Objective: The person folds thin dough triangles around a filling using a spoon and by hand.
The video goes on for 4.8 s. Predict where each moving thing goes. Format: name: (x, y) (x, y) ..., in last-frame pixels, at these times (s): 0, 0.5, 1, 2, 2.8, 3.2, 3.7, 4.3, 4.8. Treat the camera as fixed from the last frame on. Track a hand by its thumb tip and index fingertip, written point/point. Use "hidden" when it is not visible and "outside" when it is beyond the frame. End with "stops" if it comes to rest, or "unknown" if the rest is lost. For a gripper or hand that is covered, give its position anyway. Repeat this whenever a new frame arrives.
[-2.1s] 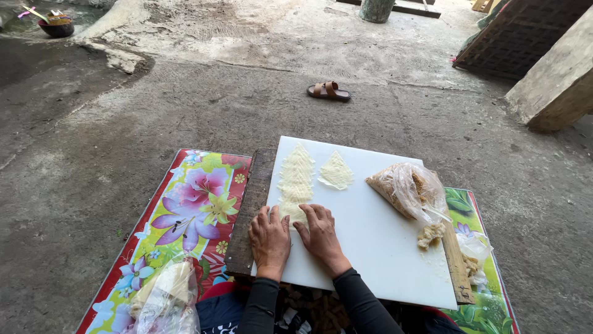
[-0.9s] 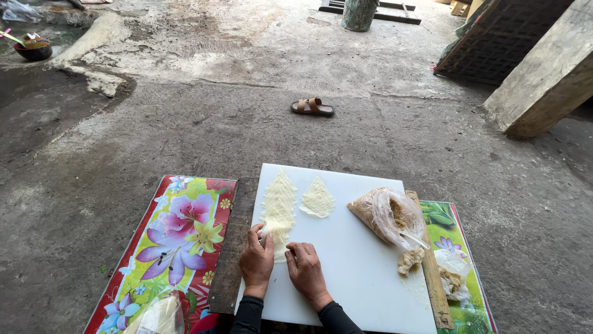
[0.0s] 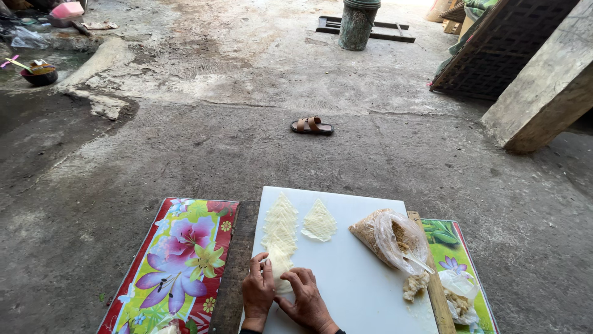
thin dough triangle: (282, 281) (281, 274) (343, 258) (318, 295) stops
small plastic spoon: (414, 262) (414, 262) (414, 262) (414, 262) (409, 252) (402, 264) (329, 303) (330, 301) (420, 252)
left hand: (267, 263)/(264, 254) (271, 266)/(266, 260) (268, 267)/(261, 264) (310, 294)/(303, 287) (307, 297)/(303, 295) (305, 296)/(300, 295) (306, 298)/(302, 297) (303, 297)/(301, 294) (307, 299)/(304, 293)
right hand: (277, 299)/(283, 277) (285, 288)/(284, 282) (346, 253)/(343, 250) (422, 252)/(427, 246) (421, 253)/(419, 250) (416, 270)/(409, 264) (341, 310)/(339, 300) (345, 307)/(342, 296) (431, 255)/(438, 247)

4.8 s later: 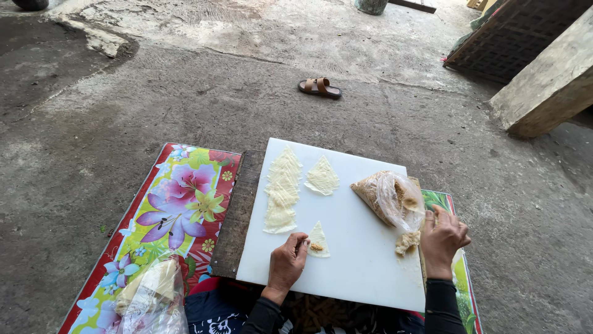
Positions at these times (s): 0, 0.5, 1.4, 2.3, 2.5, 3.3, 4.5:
thin dough triangle: (318, 242) (317, 244) (316, 243) (315, 240) (316, 240) (315, 233) (314, 230)
left hand: (306, 243)/(304, 237) (309, 247)/(306, 238) (311, 248)/(308, 241) (312, 259)/(311, 247) (312, 251)/(312, 246) (311, 242)/(311, 238) (315, 233)/(309, 233)
right hand: (428, 216)/(436, 210) (327, 259)/(329, 249) (323, 254)/(320, 248) (320, 254)/(318, 244) (318, 254)/(318, 243) (317, 247)/(317, 240) (319, 235)/(319, 233)

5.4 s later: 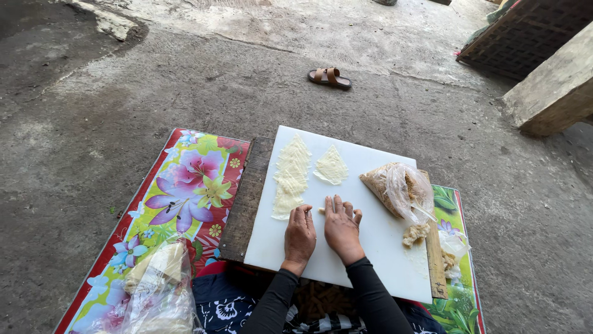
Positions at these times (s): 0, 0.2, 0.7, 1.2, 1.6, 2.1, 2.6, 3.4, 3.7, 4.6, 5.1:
thin dough triangle: (324, 211) (325, 211) (323, 205) (329, 238) hidden hidden hidden hidden hidden hidden hidden
thin dough triangle: hidden hidden hidden hidden (292, 210) (285, 204) (288, 204) (334, 225) (330, 236) (328, 241) (328, 241)
small plastic spoon: (420, 210) (420, 210) (420, 210) (420, 210) (420, 210) (420, 210) (420, 210) (420, 210) (420, 210) (422, 194) (420, 206)
left hand: (309, 212)/(308, 206) (308, 212)/(308, 207) (308, 213)/(306, 206) (284, 215)/(274, 207) (281, 216)/(273, 215) (282, 211)/(276, 212) (282, 207)/(277, 207) (287, 214)/(284, 209) (322, 236)/(317, 231) (319, 241)/(316, 240) (320, 241)/(317, 239)
right hand: (334, 219)/(330, 198) (340, 218)/(329, 195) (329, 216)/(327, 200) (326, 246)/(329, 240) (312, 253)/(315, 239) (288, 215)/(289, 212) (294, 205)/(295, 201) (335, 236)/(335, 230) (327, 253)/(327, 242) (430, 204)/(431, 200) (428, 209)/(427, 209)

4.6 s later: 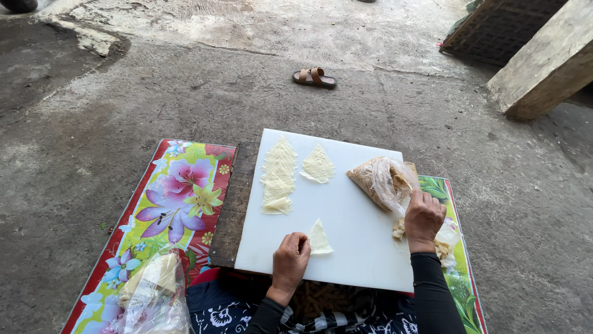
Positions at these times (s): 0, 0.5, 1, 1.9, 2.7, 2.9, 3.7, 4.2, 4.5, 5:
small plastic spoon: (408, 186) (408, 198) (397, 208) (327, 243) (333, 239) (353, 230) (405, 202) stops
right hand: (417, 196)/(417, 192) (416, 201)/(416, 202) (409, 214)/(407, 211) (336, 247)/(337, 243) (344, 245)/(344, 242) (367, 238)/(364, 234) (339, 258)/(340, 246) (325, 253)/(323, 246) (321, 251)/(319, 241) (315, 255)/(315, 246)

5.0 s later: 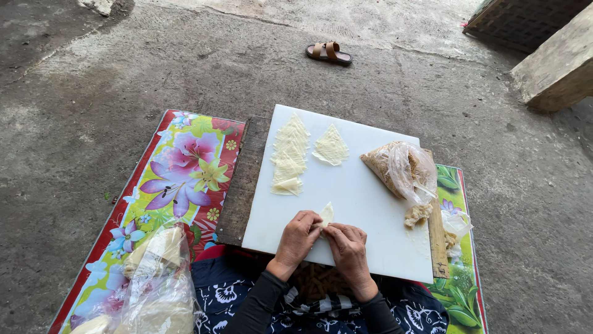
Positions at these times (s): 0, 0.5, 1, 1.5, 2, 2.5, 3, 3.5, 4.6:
thin dough triangle: (324, 218) (325, 218) (326, 217) (328, 216) (327, 214) (326, 214) (327, 211) (325, 201) (326, 273)
left hand: (320, 228)/(319, 219) (321, 238)/(322, 225) (322, 229)/(322, 224) (322, 220)/(318, 216) (321, 223)/(319, 220) (322, 216)/(317, 214) (322, 213)/(318, 213) (308, 203)/(307, 203) (276, 193)/(275, 178)
right hand: (327, 235)/(327, 227) (327, 237)/(327, 227) (330, 231)/(329, 223) (331, 225)/(329, 221) (326, 229)/(329, 221) (328, 224)/(328, 218) (332, 228)/(332, 213) (312, 204)/(331, 180) (331, 265)/(328, 247)

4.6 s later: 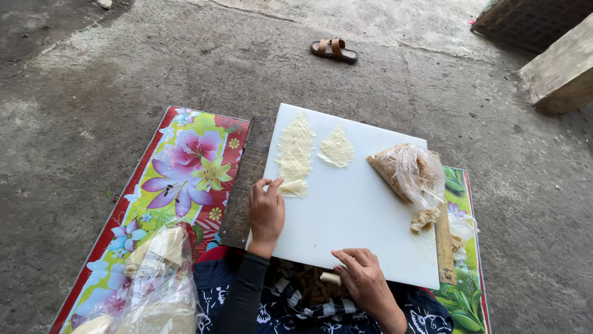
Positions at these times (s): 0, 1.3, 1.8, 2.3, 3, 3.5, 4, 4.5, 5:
thin dough triangle: (293, 189) (354, 205) (336, 196) (334, 207) stops
small plastic spoon: (430, 192) (430, 192) (430, 192) (430, 192) (431, 185) (437, 190) (375, 207) (345, 214) (343, 214)
left hand: (281, 196)/(280, 180) (314, 205)/(316, 216) (314, 210)/(314, 213) (325, 211)/(319, 210) (325, 212)/(322, 212) (323, 212)/(320, 212) stops
right hand: (336, 270)/(334, 252) (360, 202)/(357, 196) (337, 210)/(337, 205) (340, 226)/(337, 217) (435, 189)/(439, 189) (450, 195)/(447, 196) (393, 215)/(388, 214) (358, 221)/(360, 217) (358, 223)/(357, 216)

